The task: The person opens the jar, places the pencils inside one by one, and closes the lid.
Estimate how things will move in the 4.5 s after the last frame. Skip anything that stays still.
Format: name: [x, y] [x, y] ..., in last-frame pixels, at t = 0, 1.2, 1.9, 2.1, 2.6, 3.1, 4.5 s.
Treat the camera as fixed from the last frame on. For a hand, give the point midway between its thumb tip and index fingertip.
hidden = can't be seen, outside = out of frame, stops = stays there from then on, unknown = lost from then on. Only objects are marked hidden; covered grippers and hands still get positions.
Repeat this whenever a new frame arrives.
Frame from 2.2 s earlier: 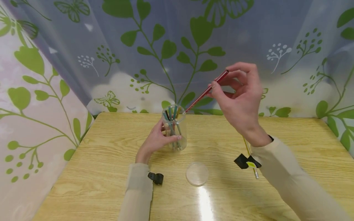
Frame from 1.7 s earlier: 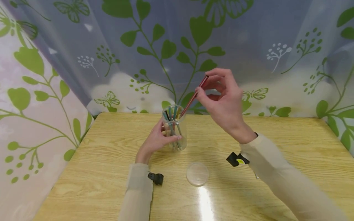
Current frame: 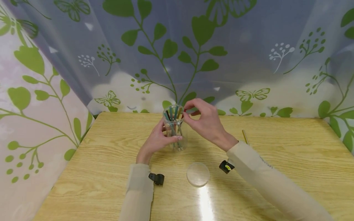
yellow pencil: [251, 154] [251, 154] [251, 154] [251, 154] [251, 154] [251, 154] [249, 147]
right hand: [184, 112] [184, 117] [183, 119] [184, 119] [209, 119] [234, 126] [243, 123]

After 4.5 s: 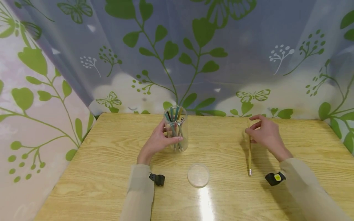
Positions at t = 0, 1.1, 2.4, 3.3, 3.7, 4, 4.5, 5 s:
yellow pencil: [249, 148] [239, 109] [202, 89] [180, 110] [179, 120] [179, 124] [178, 126] [178, 128]
right hand: [244, 124] [248, 92] [210, 72] [181, 93] [181, 104] [182, 109] [182, 114] [183, 116]

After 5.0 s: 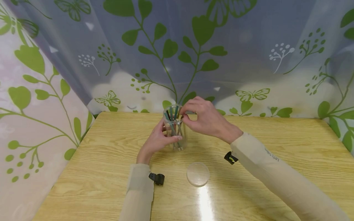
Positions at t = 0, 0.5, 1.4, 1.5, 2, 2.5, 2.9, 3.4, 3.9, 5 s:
round translucent lid: [198, 174] [198, 174] [198, 174] [198, 174] [198, 174] [198, 174] [198, 174] [198, 174] [198, 174] [213, 157]
right hand: [183, 116] [185, 116] [186, 119] [190, 119] [204, 130] [184, 124] [181, 117] [191, 125] [200, 163] [212, 158]

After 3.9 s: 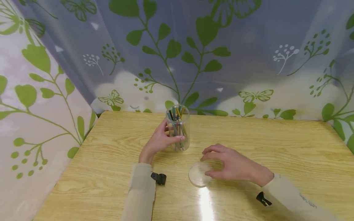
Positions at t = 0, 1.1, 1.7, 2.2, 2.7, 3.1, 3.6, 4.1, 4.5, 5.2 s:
round translucent lid: [200, 174] [215, 157] [209, 120] [188, 112] [183, 114] stops
right hand: [203, 164] [214, 158] [210, 126] [191, 117] [187, 118] [186, 120] [186, 119] [184, 120] stops

